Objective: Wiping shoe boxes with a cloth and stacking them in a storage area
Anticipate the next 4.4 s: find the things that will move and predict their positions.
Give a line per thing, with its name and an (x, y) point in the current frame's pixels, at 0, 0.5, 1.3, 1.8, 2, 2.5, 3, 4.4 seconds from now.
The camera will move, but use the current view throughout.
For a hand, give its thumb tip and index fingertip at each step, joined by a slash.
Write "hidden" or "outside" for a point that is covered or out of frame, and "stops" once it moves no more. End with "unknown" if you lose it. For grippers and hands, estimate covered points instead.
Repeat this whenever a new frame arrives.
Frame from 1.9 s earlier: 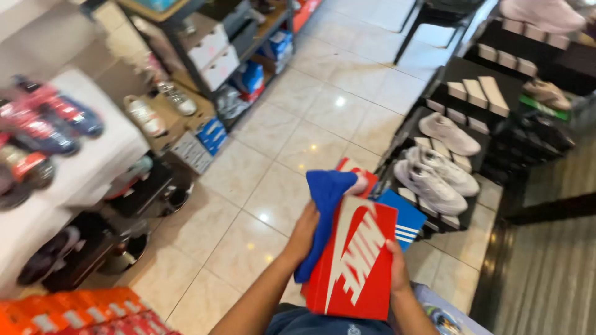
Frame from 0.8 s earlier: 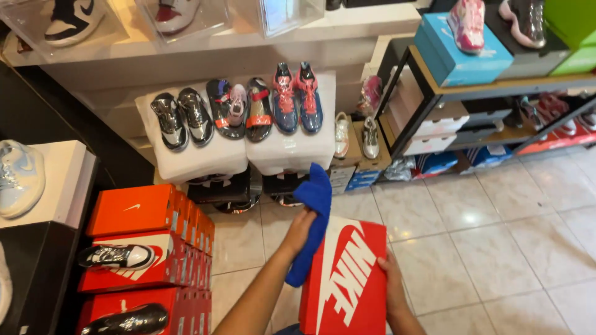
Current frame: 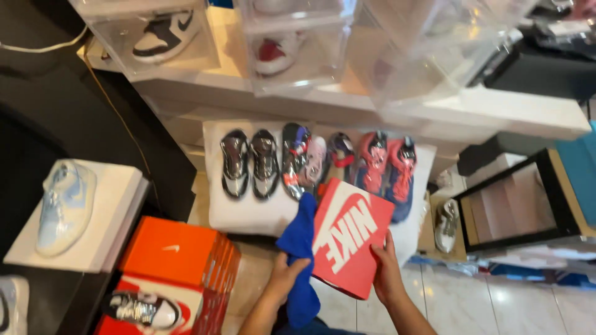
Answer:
red Nike shoe box: (350, 238) (252, 159) (249, 153) (249, 153) (249, 153) hidden hidden hidden
blue cloth: (300, 253) (209, 186) (195, 182) (300, 224) (399, 299) outside outside outside
left hand: (305, 262)/(302, 249) (210, 176)/(211, 176) (197, 178)/(198, 179) (298, 230)/(303, 228) (392, 316)/(398, 313) outside outside outside
right hand: (374, 247)/(381, 229) (251, 164)/(262, 151) (274, 164)/(278, 153) (341, 252)/(347, 231) outside/(407, 310) outside outside outside

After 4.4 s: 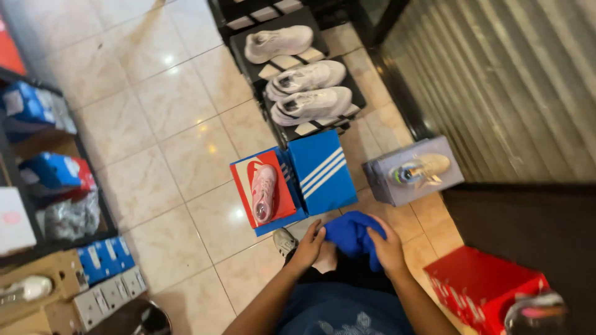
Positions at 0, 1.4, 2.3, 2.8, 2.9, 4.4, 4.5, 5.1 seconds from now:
blue cloth: (355, 235) (295, 158) (294, 138) (292, 164) (293, 157) (292, 156) (307, 154) (322, 135)
blue Adidas shoe box: (322, 173) (308, 159) (304, 167) (308, 162) (307, 163) (310, 161) (310, 163) (307, 158)
left hand: (324, 231)/(320, 220) (295, 188)/(290, 193) (293, 189)/(292, 194) (295, 190)/(292, 191) (295, 189)/(294, 192) (298, 189)/(294, 194) (297, 188)/(293, 193) (301, 178)/(292, 184)
right hand: (370, 231)/(368, 217) (297, 175)/(287, 164) (278, 127)/(280, 130) (293, 181)/(282, 169) (296, 173)/(285, 162) (295, 174)/(284, 164) (308, 170)/(297, 157) (314, 142)/(325, 122)

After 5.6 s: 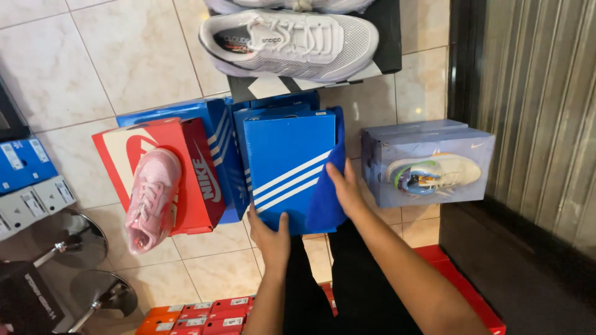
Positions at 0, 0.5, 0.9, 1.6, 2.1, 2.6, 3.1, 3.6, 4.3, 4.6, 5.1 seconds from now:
blue cloth: (328, 186) (332, 155) (333, 214) (305, 238) (310, 268) (243, 139) (277, 191) (261, 152) (343, 182) (371, 160) (393, 161)
blue Adidas shoe box: (292, 174) (289, 175) (289, 172) (287, 178) (283, 181) (289, 178) (289, 176) (294, 177) (304, 186) (312, 183) (315, 178)
left hand: (287, 211)/(252, 201) (269, 201)/(253, 196) (271, 199)/(255, 196) (264, 204)/(250, 199) (261, 208)/(247, 201) (250, 208)/(247, 193) (261, 221)/(262, 198) (265, 165)/(249, 157) (336, 200)/(309, 164) (381, 175)/(362, 140) (417, 189)/(410, 160)
right hand: (322, 165)/(329, 152) (322, 122)/(339, 109) (314, 189)/(336, 177) (343, 242)/(325, 221) (312, 243)/(297, 246) (245, 154)/(255, 126) (315, 173)/(339, 153) (324, 173)/(339, 154) (416, 201)/(392, 170) (392, 241)/(401, 203) (409, 236)/(408, 203)

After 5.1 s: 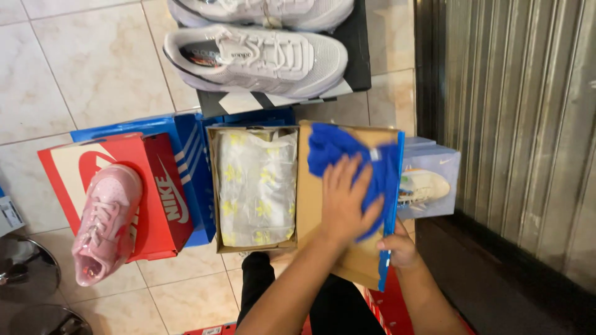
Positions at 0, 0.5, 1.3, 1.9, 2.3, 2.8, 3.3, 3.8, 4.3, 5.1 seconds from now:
blue cloth: (356, 167) (341, 153) (342, 224) (193, 307) (258, 214) outside outside (374, 334) (378, 290) (370, 249)
blue Adidas shoe box: (279, 189) (278, 186) (282, 184) (253, 184) (260, 193) (327, 251) outside outside (418, 282) (400, 245)
left hand: (383, 196)/(373, 165) (359, 171)/(345, 137) (344, 260)/(340, 234) (183, 330)/(183, 298) (254, 234)/(245, 205) outside outside/(408, 304) (400, 331)/(390, 290) (402, 278)/(383, 270) (380, 239)/(387, 231)
right hand: (382, 246)/(379, 211) (382, 243)/(377, 204) (391, 247)/(382, 220) (211, 222)/(226, 187) (302, 237)/(301, 231) (373, 307)/(363, 291) outside outside (398, 298)/(382, 290) (372, 255)/(367, 252)

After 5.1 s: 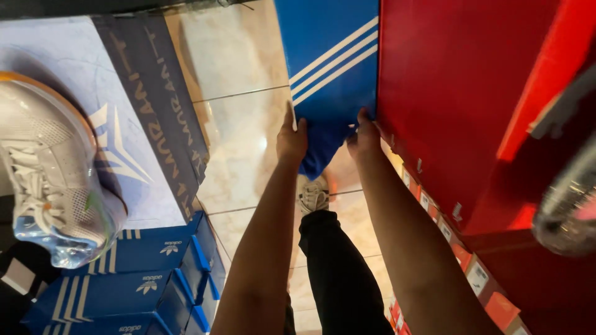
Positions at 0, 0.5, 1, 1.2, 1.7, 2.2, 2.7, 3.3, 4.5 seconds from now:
blue cloth: (322, 146) outside outside outside outside outside outside outside outside
blue Adidas shoe box: (332, 58) (349, 79) stops
left hand: (302, 123)/(289, 103) (261, 329)/(287, 314) outside outside outside outside outside outside outside
right hand: (363, 107)/(364, 109) outside/(328, 311) outside outside outside outside outside outside outside

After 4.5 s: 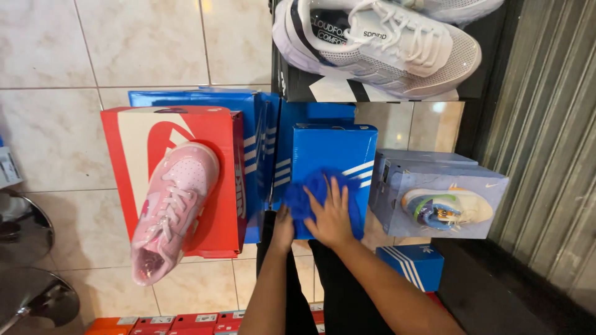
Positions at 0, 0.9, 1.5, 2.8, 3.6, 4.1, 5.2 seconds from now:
blue cloth: (319, 200) (331, 162) (377, 157) (347, 244) (338, 153) (308, 189) (419, 222)
blue Adidas shoe box: (332, 181) (328, 188) (327, 188) (331, 188) (332, 187) (336, 178) (383, 184)
left hand: (292, 205)/(291, 193) (290, 208)/(283, 188) (308, 206)/(286, 186) (312, 205)/(290, 187) (303, 205)/(292, 187) (344, 239)/(321, 215) (416, 249)/(409, 211)
right hand: (305, 220)/(304, 189) (303, 175)/(326, 151) (367, 128)/(376, 131) (373, 227)/(363, 218) (314, 168)/(346, 139) (365, 196)/(387, 179) (469, 272)/(431, 212)

